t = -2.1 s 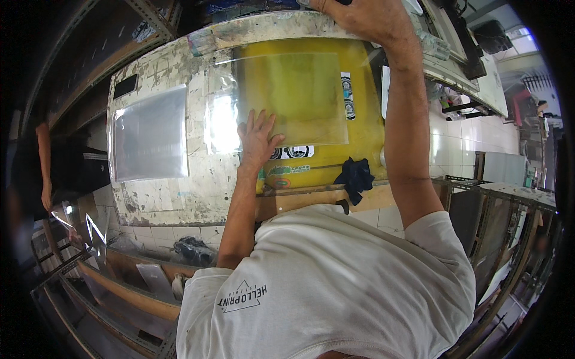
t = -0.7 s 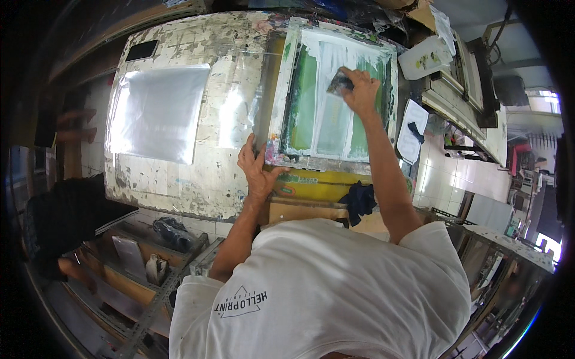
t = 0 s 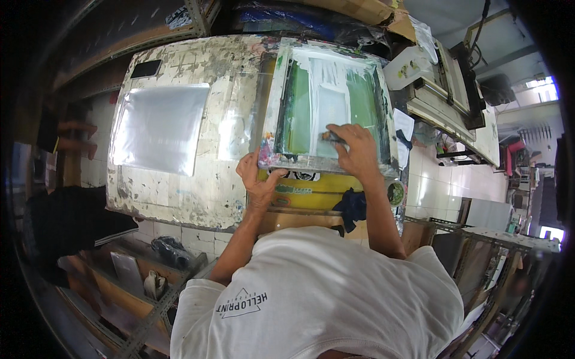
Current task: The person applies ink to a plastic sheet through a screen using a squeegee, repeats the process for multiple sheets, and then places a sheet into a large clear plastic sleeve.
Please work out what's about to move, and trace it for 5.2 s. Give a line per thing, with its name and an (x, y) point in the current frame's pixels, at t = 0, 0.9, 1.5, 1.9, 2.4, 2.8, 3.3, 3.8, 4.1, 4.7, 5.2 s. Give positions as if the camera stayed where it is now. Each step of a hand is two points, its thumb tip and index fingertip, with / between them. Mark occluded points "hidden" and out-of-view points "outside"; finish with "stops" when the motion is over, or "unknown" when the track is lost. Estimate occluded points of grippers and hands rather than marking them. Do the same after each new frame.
screen printing frame with green mesh: (329, 106) (350, 46) (358, 52) (354, 52) (351, 51) (353, 50) (353, 50) (353, 51) (353, 51) (352, 56) (341, 92)
small dark squeegee: (334, 137) (382, 34) hidden hidden hidden hidden hidden hidden hidden hidden (357, 108)
clear plastic sheet: hidden (307, 123) (208, 124) (199, 132) (213, 143) (213, 143) (213, 143) (213, 143) (213, 143) hidden hidden
left hand: (284, 169)/(260, 149) (244, 142)/(240, 140) (154, 154)/(154, 153) (147, 151)/(134, 155) (281, 162)/(281, 155) (281, 155)/(281, 152) (284, 157)/(283, 135) (289, 165)/(287, 144) (291, 164)/(289, 144) (294, 161)/(292, 143) (291, 142)/(261, 107)
right hand: (337, 146)/(331, 128) (371, 31)/(380, 21) (366, 27)/(380, 20) (367, 32)/(379, 27) (367, 30)/(376, 24) (366, 32)/(374, 28) (365, 32)/(375, 26) (366, 31)/(375, 26) (366, 31)/(374, 27) (366, 40)/(374, 31) (349, 113)/(356, 95)

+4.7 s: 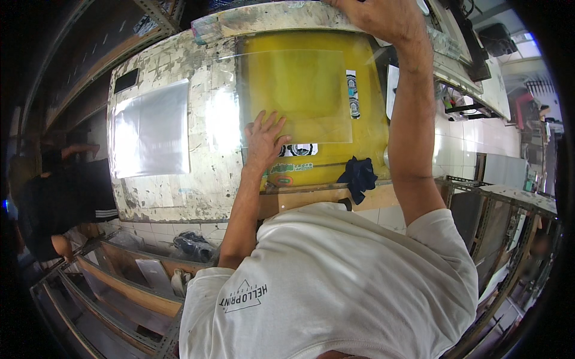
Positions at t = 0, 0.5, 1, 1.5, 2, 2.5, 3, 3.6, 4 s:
screen printing frame with green mesh: (310, 14) (313, 57) (313, 80) (312, 79) (311, 77) (311, 44) (305, 13) (311, 13) (309, 15)
small dark squeegee: hidden (333, 70) (312, 125) (312, 55) (313, 80) (341, 45) outside outside hidden
clear plastic sheet: (286, 97) (286, 97) (286, 97) (286, 97) (286, 97) (286, 97) (280, 97) (202, 117) (169, 135)
left hand: (289, 138)/(283, 120) (272, 121)/(235, 92) (278, 156)/(254, 137) (280, 159)/(257, 142) (281, 155)/(255, 138) (236, 111)/(219, 99) (234, 137)/(231, 137) (155, 158)/(157, 158) (137, 188)/(137, 194)
right hand: outside (325, 78)/(328, 56) (318, 130)/(305, 109) (319, 61)/(308, 43) (321, 88)/(309, 74) (325, 56)/(334, 29) outside outside outside

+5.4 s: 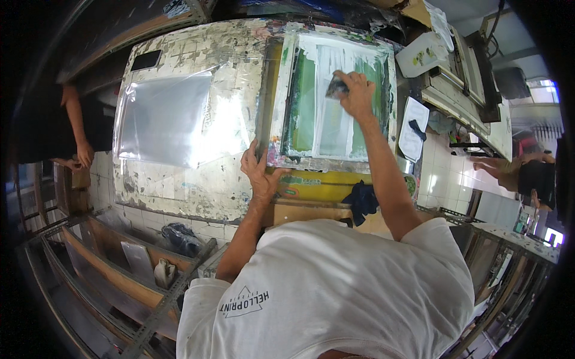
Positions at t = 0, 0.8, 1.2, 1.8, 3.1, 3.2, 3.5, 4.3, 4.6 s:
screen printing frame with green mesh: (336, 101) (338, 99) (337, 99) (336, 99) (352, 68) (354, 70) (354, 64) (357, 77) (348, 85)
small dark squeegee: (338, 86) (335, 143) (334, 137) (336, 38) (342, 30) stops
clear plastic sheet: hidden hidden hidden hidden (301, 113) (301, 115) (289, 115) (170, 131) (169, 130)
left hand: (290, 170)/(269, 148) (291, 168)/(267, 146) (290, 167)/(265, 146) (291, 173)/(267, 150) (246, 138)/(239, 135) (245, 137)/(240, 133) (219, 126)/(217, 121) (134, 185)/(127, 198) (217, 145)/(229, 128)
right hand: (340, 95)/(335, 74) (344, 148)/(332, 130) (342, 146)/(329, 115) (340, 48)/(335, 22) (377, 129)/(380, 91) (377, 128)/(380, 91) (376, 122)/(382, 83) (372, 138)/(373, 101) (355, 140)/(362, 109)

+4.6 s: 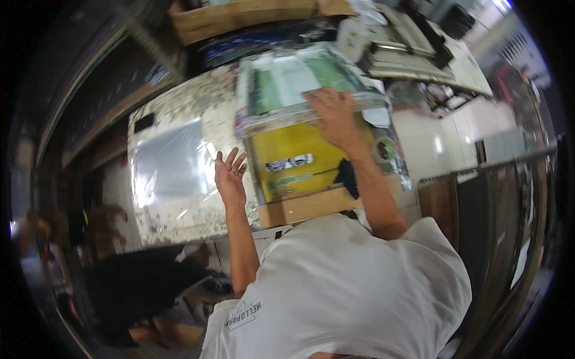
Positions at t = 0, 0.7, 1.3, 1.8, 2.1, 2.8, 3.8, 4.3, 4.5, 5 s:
screen printing frame with green mesh: (301, 88) (302, 102) stops
bundle of clear plastic sleeves: (171, 163) (171, 163) (171, 163) (171, 163) (171, 163) (171, 163) (170, 167) (166, 165) (167, 169) (191, 203)
small round clear cup: (385, 149) (373, 150) (367, 147) hidden hidden hidden hidden hidden hidden hidden
left hand: (216, 160)/(223, 151) (243, 156)/(255, 151) (262, 174)/(256, 177) (234, 230)/(231, 231) (215, 238)/(213, 238) (179, 260)/(181, 260) (176, 248)/(176, 247) (171, 183)/(188, 182) (180, 179)/(182, 180) (192, 233)/(192, 231)
right hand: (315, 121)/(307, 94) (376, 151)/(386, 144) (381, 126)/(390, 112) (282, 152)/(273, 138) (250, 192)/(237, 176) (221, 190)/(213, 178) (209, 180)/(209, 177) (195, 182)/(195, 177) (194, 183)/(189, 170) (224, 185)/(230, 171)

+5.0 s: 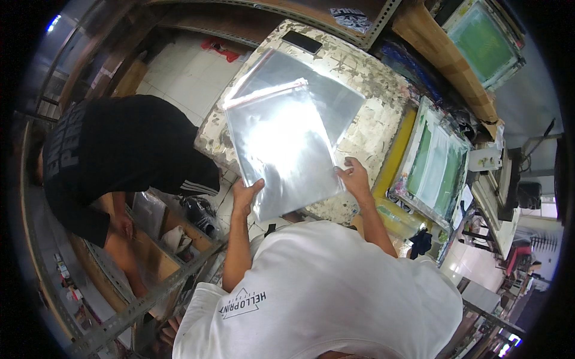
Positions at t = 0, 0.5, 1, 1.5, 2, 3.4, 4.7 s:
bundle of clear plastic sleeves: (284, 151) (295, 154) (304, 160) (311, 155) (320, 141) (336, 131) (305, 171)
left hand: (263, 179)/(260, 175) (268, 184)/(264, 178) (270, 175)/(266, 172) (285, 163)/(281, 155) (295, 181)/(289, 173) (309, 163)/(299, 155) (217, 167)/(232, 172)
right hand: (336, 168)/(346, 160) (339, 174)/(340, 168) (338, 161)/(343, 154) (342, 155)/(341, 146) (375, 177)/(376, 164) (381, 154)/(379, 143) (356, 194)/(357, 190)

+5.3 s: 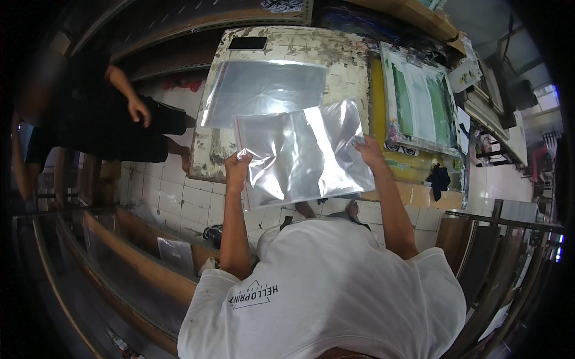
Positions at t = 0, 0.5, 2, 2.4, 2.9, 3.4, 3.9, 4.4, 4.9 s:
screen printing frame with green mesh: (419, 101) (419, 101) (419, 101) (419, 101) (427, 90) (419, 79) (416, 73) (427, 78) (446, 73)
bundle of clear plastic sleeves: (304, 154) (321, 143) (308, 164) (317, 167) (340, 144) (363, 124) (372, 116) (394, 116) (393, 144)
left hand: (251, 154)/(251, 154) (252, 158)/(247, 151) (251, 169)/(249, 174) (264, 186)/(263, 192) (276, 169)/(276, 171) (312, 119)/(308, 123) (326, 105)/(321, 108) (342, 87)/(338, 90) (335, 89)/(331, 93)
right hand: (353, 143)/(352, 138) (369, 159)/(370, 152) (353, 155)/(353, 146) (359, 153)/(361, 141) (385, 122)/(385, 116) (394, 84)/(387, 69) (402, 86)/(399, 79) (403, 100)/(395, 88) (425, 79)/(425, 71)

